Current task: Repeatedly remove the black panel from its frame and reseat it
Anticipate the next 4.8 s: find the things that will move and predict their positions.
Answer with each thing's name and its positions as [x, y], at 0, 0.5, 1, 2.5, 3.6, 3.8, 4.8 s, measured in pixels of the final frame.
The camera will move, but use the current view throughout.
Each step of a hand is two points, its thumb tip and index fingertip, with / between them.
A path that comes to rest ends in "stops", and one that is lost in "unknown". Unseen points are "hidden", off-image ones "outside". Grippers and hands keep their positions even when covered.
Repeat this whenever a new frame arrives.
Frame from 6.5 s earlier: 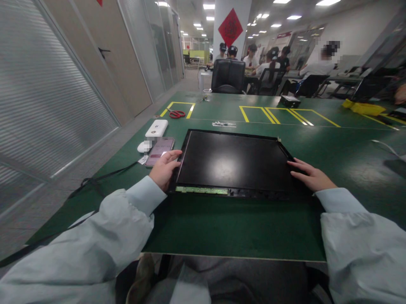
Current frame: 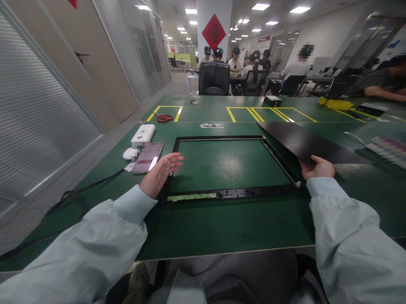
flat black display panel: hidden hidden [256, 137] [219, 156] [226, 161] stops
left hand: [166, 156]/[179, 156] [167, 156]/[179, 157] [163, 151]/[175, 153] [161, 154]/[160, 150] [174, 162]/[168, 158] [173, 161]/[167, 157] [170, 164]/[171, 155]

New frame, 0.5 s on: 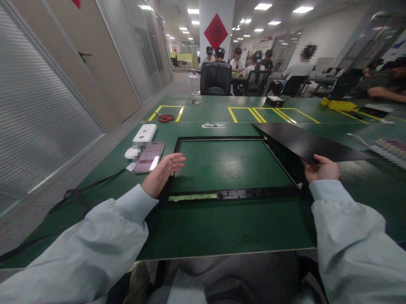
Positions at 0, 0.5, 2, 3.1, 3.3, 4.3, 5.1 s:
flat black display panel: hidden [258, 138] [220, 157] [227, 162] stops
left hand: [168, 156]/[181, 158] [164, 151]/[176, 153] [162, 154]/[161, 150] [175, 162]/[169, 158] [174, 161]/[168, 157] [172, 164]/[173, 155] [171, 159]/[174, 155]

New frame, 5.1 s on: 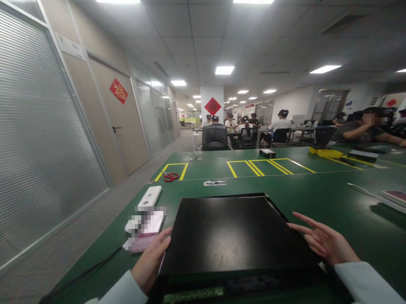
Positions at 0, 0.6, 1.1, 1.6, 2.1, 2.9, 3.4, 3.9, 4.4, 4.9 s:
left hand: [175, 236]/[177, 225] [173, 236]/[178, 225] [174, 236]/[179, 227] [178, 240]/[177, 229] [179, 240]/[178, 228] [182, 242]/[183, 228] [181, 242]/[182, 231] [183, 246]/[185, 230] [184, 246]/[186, 227] [181, 248]/[181, 236]
right hand: [308, 219]/[292, 211] [308, 219]/[294, 213] [307, 219]/[294, 214] [304, 220]/[295, 217] [303, 220]/[296, 217] [301, 224]/[294, 219] [302, 223]/[299, 217] [295, 232]/[290, 226] stops

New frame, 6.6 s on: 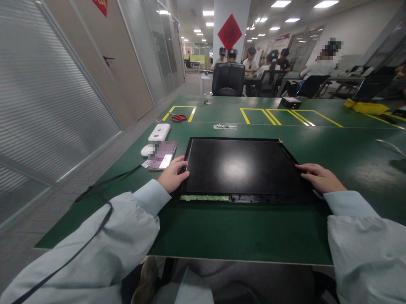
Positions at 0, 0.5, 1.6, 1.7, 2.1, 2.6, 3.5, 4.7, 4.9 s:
left hand: [191, 174]/[190, 166] [192, 175]/[190, 158] [194, 190]/[204, 183] [194, 190]/[204, 183] [195, 190]/[203, 182] [195, 192]/[198, 170] [196, 191]/[200, 173] [184, 173]/[189, 157] [187, 170]/[188, 152]

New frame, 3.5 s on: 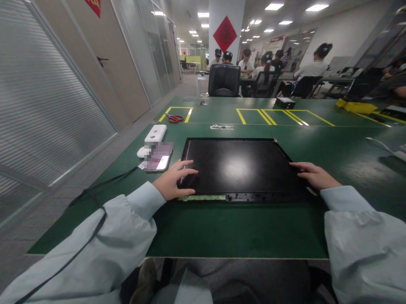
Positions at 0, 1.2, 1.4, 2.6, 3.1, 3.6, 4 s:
flat black display panel: [236, 166] [235, 166] [236, 164] [234, 162] [234, 160] [237, 154] [237, 147]
left hand: [193, 191]/[197, 173] [181, 174]/[186, 158] [184, 170]/[185, 153] [188, 161]/[192, 158] [185, 166]/[189, 157] [184, 165]/[189, 153] [173, 156]/[180, 147]
right hand: [297, 174]/[289, 168] [295, 172]/[288, 167] [296, 172]/[288, 167] [295, 172]/[286, 167] [295, 173]/[287, 167] [292, 166]/[290, 164] [312, 158]/[304, 153]

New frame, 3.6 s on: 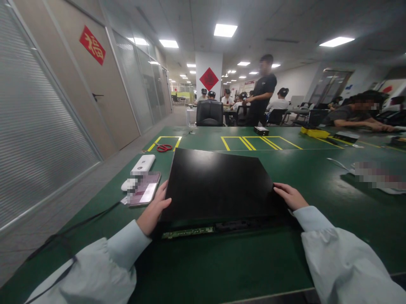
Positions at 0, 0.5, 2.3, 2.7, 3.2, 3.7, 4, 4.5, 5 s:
flat black display panel: [221, 182] [218, 178] hidden [293, 169] [290, 169] [289, 169] [290, 170] [269, 171] [240, 187]
left hand: [171, 197]/[177, 184] [160, 189]/[167, 179] [177, 203]/[177, 185] [178, 205]/[177, 186] [179, 206]/[179, 188] [179, 207]/[179, 190] [179, 208]/[180, 192] [178, 204]/[178, 191] [172, 192]/[171, 188]
right hand: [273, 189]/[272, 187] [285, 181]/[279, 177] unknown

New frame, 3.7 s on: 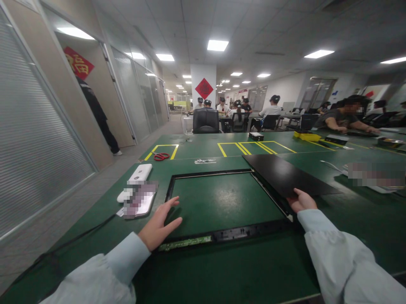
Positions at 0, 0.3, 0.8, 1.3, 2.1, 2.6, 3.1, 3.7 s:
flat black display panel: [284, 173] [285, 173] [266, 175] [238, 193] [215, 192] [218, 196] [220, 199] [221, 198]
left hand: [177, 217]/[177, 198] [177, 217]/[178, 200] [176, 213]/[176, 200] [170, 201]/[169, 197] [160, 197]/[144, 187] [168, 200]/[155, 193] [170, 203]/[161, 196] [176, 206]/[165, 198]
right hand: [290, 189]/[293, 184] [291, 188]/[295, 185] [289, 187]/[292, 183] [289, 192]/[289, 187] [280, 188]/[273, 181] [279, 189]/[274, 183] [279, 190]/[274, 185] [279, 190]/[275, 188]

